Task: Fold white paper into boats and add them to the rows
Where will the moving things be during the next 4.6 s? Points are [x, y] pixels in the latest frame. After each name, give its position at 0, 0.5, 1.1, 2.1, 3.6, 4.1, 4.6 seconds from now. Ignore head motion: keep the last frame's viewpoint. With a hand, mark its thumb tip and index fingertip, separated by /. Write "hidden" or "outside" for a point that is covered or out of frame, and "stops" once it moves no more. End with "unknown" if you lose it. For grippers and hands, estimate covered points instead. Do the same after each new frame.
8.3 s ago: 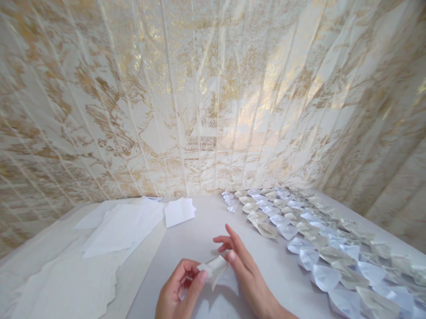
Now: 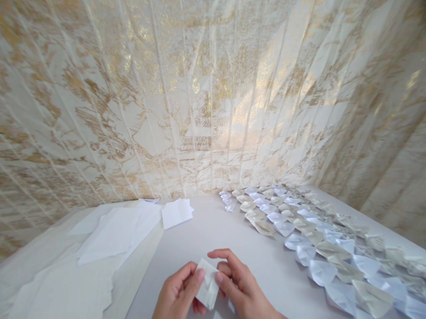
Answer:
folded off-white paper: [208, 284] [204, 281] [211, 286] [213, 292] [219, 275] [206, 276] [206, 280]
left hand: [208, 268]/[208, 289] [204, 262]/[208, 282] [206, 267]/[218, 288] [211, 271]/[213, 289] unknown
right hand: [218, 272]/[208, 261] [212, 282]/[209, 284] [215, 265]/[224, 275] [217, 266]/[215, 264] [226, 280]/[221, 285] [210, 281]/[210, 289] [210, 285]/[219, 292]

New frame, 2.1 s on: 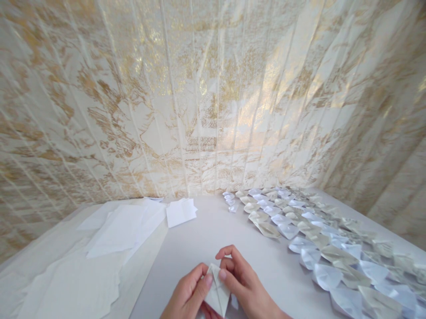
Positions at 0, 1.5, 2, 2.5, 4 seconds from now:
folded off-white paper: [217, 291] [223, 274] [210, 275] [210, 279] [219, 270]
right hand: [222, 266]/[219, 263] [230, 280]/[226, 284] [215, 279]/[214, 287] [215, 283]/[223, 291] [216, 273]/[221, 284]

